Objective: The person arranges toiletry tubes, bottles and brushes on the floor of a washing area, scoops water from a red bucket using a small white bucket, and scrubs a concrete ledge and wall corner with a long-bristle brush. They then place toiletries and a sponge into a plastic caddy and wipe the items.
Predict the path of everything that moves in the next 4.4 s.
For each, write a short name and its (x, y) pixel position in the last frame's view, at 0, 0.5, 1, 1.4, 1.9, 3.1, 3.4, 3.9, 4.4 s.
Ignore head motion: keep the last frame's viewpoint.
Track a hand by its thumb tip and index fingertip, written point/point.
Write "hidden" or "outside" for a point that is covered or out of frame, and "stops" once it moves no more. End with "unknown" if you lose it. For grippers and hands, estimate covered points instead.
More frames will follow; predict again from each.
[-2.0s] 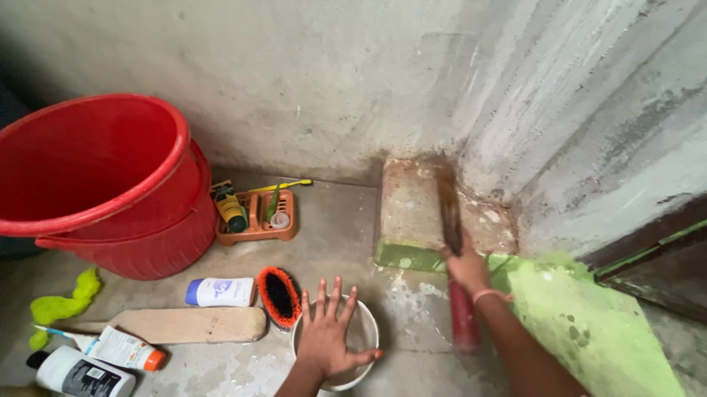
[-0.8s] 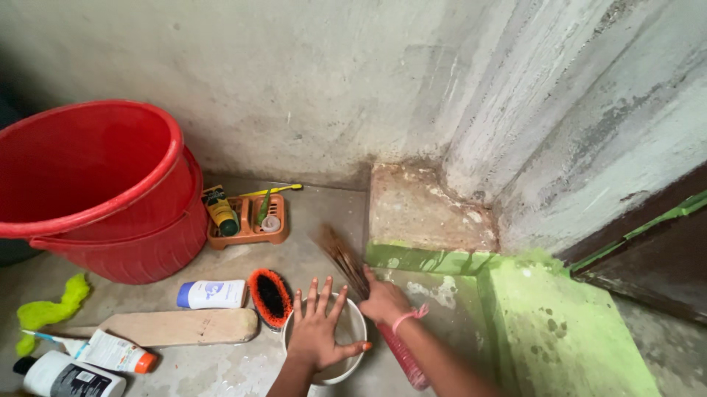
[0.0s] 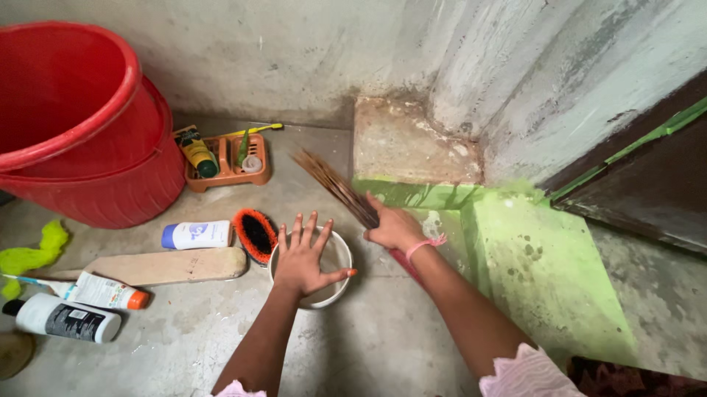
stick broom with red handle: (370, 218) (422, 232) (362, 218) (384, 183) (419, 202) (370, 214) (365, 215) (364, 240) (184, 322)
small white bucket: (312, 268) (312, 268) (312, 268) (312, 268) (312, 268) (312, 268) (312, 268) (291, 237) (217, 177)
left hand: (352, 275)/(330, 219) (352, 275)/(330, 220) (348, 260)/(331, 222) (375, 198)/(383, 198) (336, 236)/(314, 202) (333, 246)/(315, 217) (333, 252)/(318, 219) (286, 193)/(290, 179) (204, 142)/(191, 146)
right hand: (371, 233)/(375, 191) (409, 240)/(435, 209) (351, 216)/(356, 205) (389, 164)/(378, 177) (406, 226)/(432, 198) (377, 267)/(394, 226) (375, 267)/(391, 223) (385, 291)/(396, 248) (246, 293)/(237, 264)

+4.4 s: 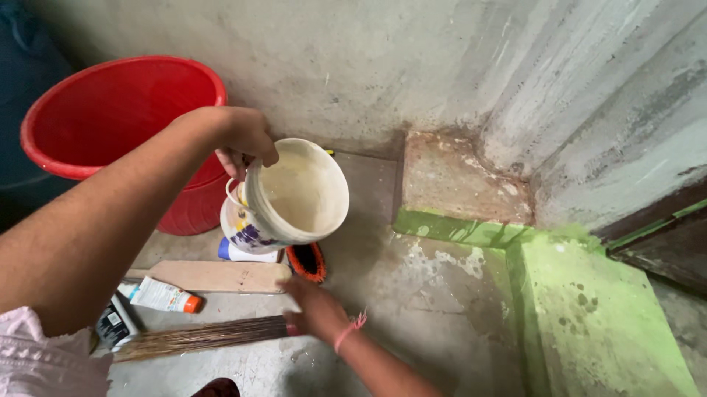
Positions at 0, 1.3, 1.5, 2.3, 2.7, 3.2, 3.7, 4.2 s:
stick broom with red handle: (237, 331) hidden hidden (253, 320) stops
small white bucket: (285, 198) (364, 207) (371, 177) (366, 167) stops
orange and black scrub brush: (306, 259) (306, 259) (306, 259) (310, 258) (340, 244) (390, 252) (388, 247) (388, 247)
yellow tube with dark green cap: (256, 171) (256, 171) (257, 168) (256, 169) (209, 250) (165, 232) stops
white lotion bottle with blue cap: (249, 253) (249, 253) (249, 253) (249, 253) (249, 253) (252, 248) (231, 249) (211, 259)
flat wooden washing paddle: (208, 276) (208, 276) (208, 276) (208, 276) (208, 276) (217, 266) (208, 272) (187, 276)
left hand: (269, 164)/(257, 167) (269, 234)/(285, 217) (263, 222)/(275, 200) (270, 231)/(271, 210) (158, 353)/(189, 312) (254, 316)/(265, 265) (255, 327)/(265, 283) (227, 332)/(236, 290)
right hand: (286, 310)/(280, 280) (393, 220)/(415, 194) (387, 194)/(411, 176) (318, 298)/(317, 254) (350, 277)/(349, 239) (392, 286)/(403, 253) (313, 246)/(310, 214) (329, 251)/(317, 234)

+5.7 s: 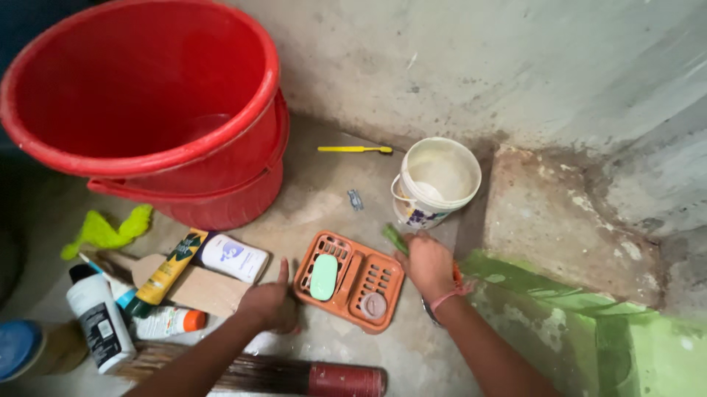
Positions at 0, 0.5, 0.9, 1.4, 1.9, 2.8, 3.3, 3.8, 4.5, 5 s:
small white bucket: (436, 183) (436, 183) (436, 183) (436, 183) (436, 183) (436, 183) (436, 183) (442, 179) (195, 160) (217, 172)
green aloe leaf: (395, 238) (373, 234) stops
small round translucent cup: (373, 305) (370, 303) (350, 287) (222, 309) stops
green soap bar: (324, 277) (324, 277) (324, 277) (323, 279) (326, 290) (256, 335) (239, 331) stops
large red stacked buckets: (149, 110) (149, 110) (149, 110) (149, 110) (149, 110) (149, 110) (149, 110) (149, 110) (199, 135) (212, 128)
left hand: (296, 327)/(281, 259) (270, 300)/(268, 277) (328, 292)/(330, 280) (227, 318)/(236, 293) (218, 302)/(222, 284) (214, 277)/(213, 268) (150, 249)/(151, 224) (13, 95)/(7, 90) (288, 260)/(290, 227) (282, 256)/(286, 229)
right hand: (397, 255)/(404, 243) (368, 313)/(371, 290) (348, 286)/(355, 275) (330, 290)/(325, 248) (338, 303)/(326, 271) (253, 334)/(255, 309) (403, 192)/(430, 170) (461, 188)/(481, 192) (246, 194)/(219, 170) (238, 191)/(259, 165)

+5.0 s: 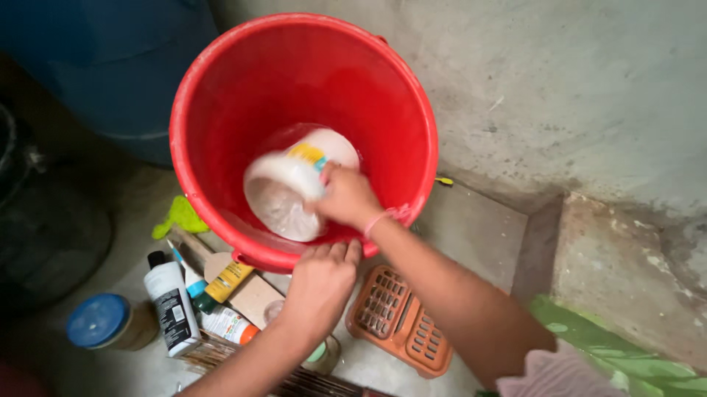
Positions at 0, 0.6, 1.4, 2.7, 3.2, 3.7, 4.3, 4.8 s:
small white bucket: (300, 184) (514, 111) (446, 236) (476, 258) stops
orange plastic soap caddy: (400, 321) (400, 321) (400, 321) (400, 321) (400, 321) (400, 321) (391, 326) (379, 334)
large red stacked buckets: (304, 143) (289, 121) stops
neon yellow-green mesh sponge: (180, 217) (180, 217) (180, 217) (211, 235) (467, 234) (433, 266) (461, 237) (380, 308)
left hand: (343, 271)/(349, 245) (321, 177)/(320, 164) (305, 187)/(304, 154) (197, 222)/(191, 227) (468, 225)/(477, 202) (429, 273)/(417, 253) (403, 327)/(383, 312) (359, 353)/(348, 300)
right hand: (305, 202)/(326, 180) (583, 123)/(555, 119) (476, 239)/(474, 252) (424, 264)/(429, 268) (483, 205)/(485, 182) (438, 295)/(428, 269) (467, 244)/(463, 220) (399, 328)/(385, 305)

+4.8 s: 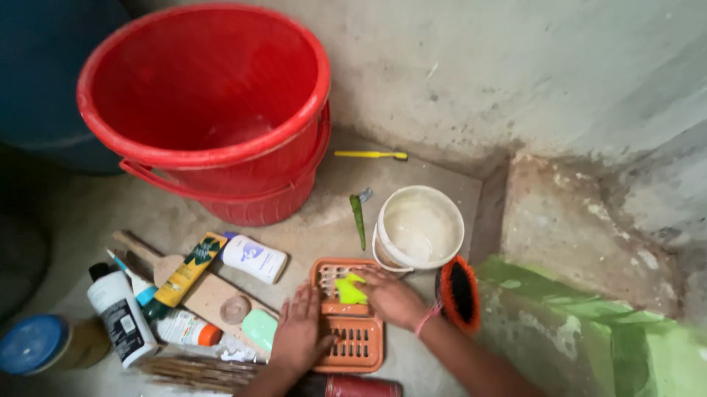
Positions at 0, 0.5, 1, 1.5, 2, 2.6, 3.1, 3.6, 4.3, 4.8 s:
orange plastic soap caddy: (347, 314) (352, 329) (353, 320) (350, 314) (348, 308) (347, 308) (352, 314) (339, 288) (325, 254) (332, 282)
neon yellow-green mesh sponge: (351, 289) (366, 304) (371, 295) (370, 285) (360, 292) (355, 282) (369, 297) (330, 250) (407, 195) (431, 265)
left hand: (334, 336)/(319, 286) (331, 353)/(329, 293) (336, 340)/(327, 288) (337, 342)/(323, 286) (330, 330)/(318, 281) (329, 326)/(318, 278) (331, 325)/(305, 290) (335, 296)/(333, 276) (322, 274)/(321, 264) (295, 259)/(304, 258)
right hand: (373, 306)/(357, 285) (376, 314)/(368, 299) (385, 305)/(375, 289) (378, 303)/(375, 279) (358, 292)/(362, 289) (349, 295)/(355, 286) (361, 310)/(371, 297) (339, 250)/(345, 236) (406, 198)/(414, 188) (416, 270)/(403, 265)

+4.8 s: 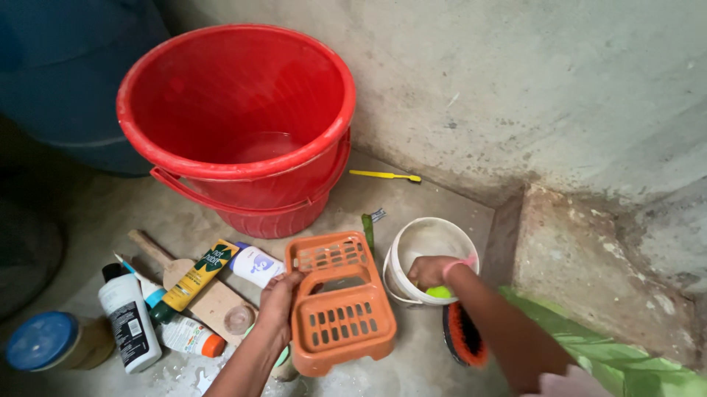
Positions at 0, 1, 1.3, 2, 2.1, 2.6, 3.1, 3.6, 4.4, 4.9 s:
orange plastic soap caddy: (338, 300) (332, 282) (332, 293) (334, 293) (346, 292) (348, 283) (340, 272) (328, 192) (342, 226) (363, 232)
neon yellow-green mesh sponge: (437, 290) (354, 226) (335, 243) (390, 239) (373, 233) (377, 229) (430, 241) (411, 277) (343, 278) (333, 253)
left hand: (302, 273)/(311, 273) (318, 284)/(325, 260) (287, 245)/(323, 243) (284, 248)/(313, 245) (296, 240)/(327, 238) (306, 253)/(331, 250) (331, 236)/(334, 232) (265, 224)/(278, 204) (297, 233)/(314, 217) (282, 264)/(323, 233)
right hand: (422, 293)/(409, 288) (346, 250)/(341, 233) (335, 264)/(328, 241) (394, 248)/(380, 236) (381, 242)/(373, 225) (369, 230)/(367, 211) (426, 231)/(426, 213) (402, 278)/(386, 270) (363, 297)/(336, 284) (337, 287)/(320, 259)

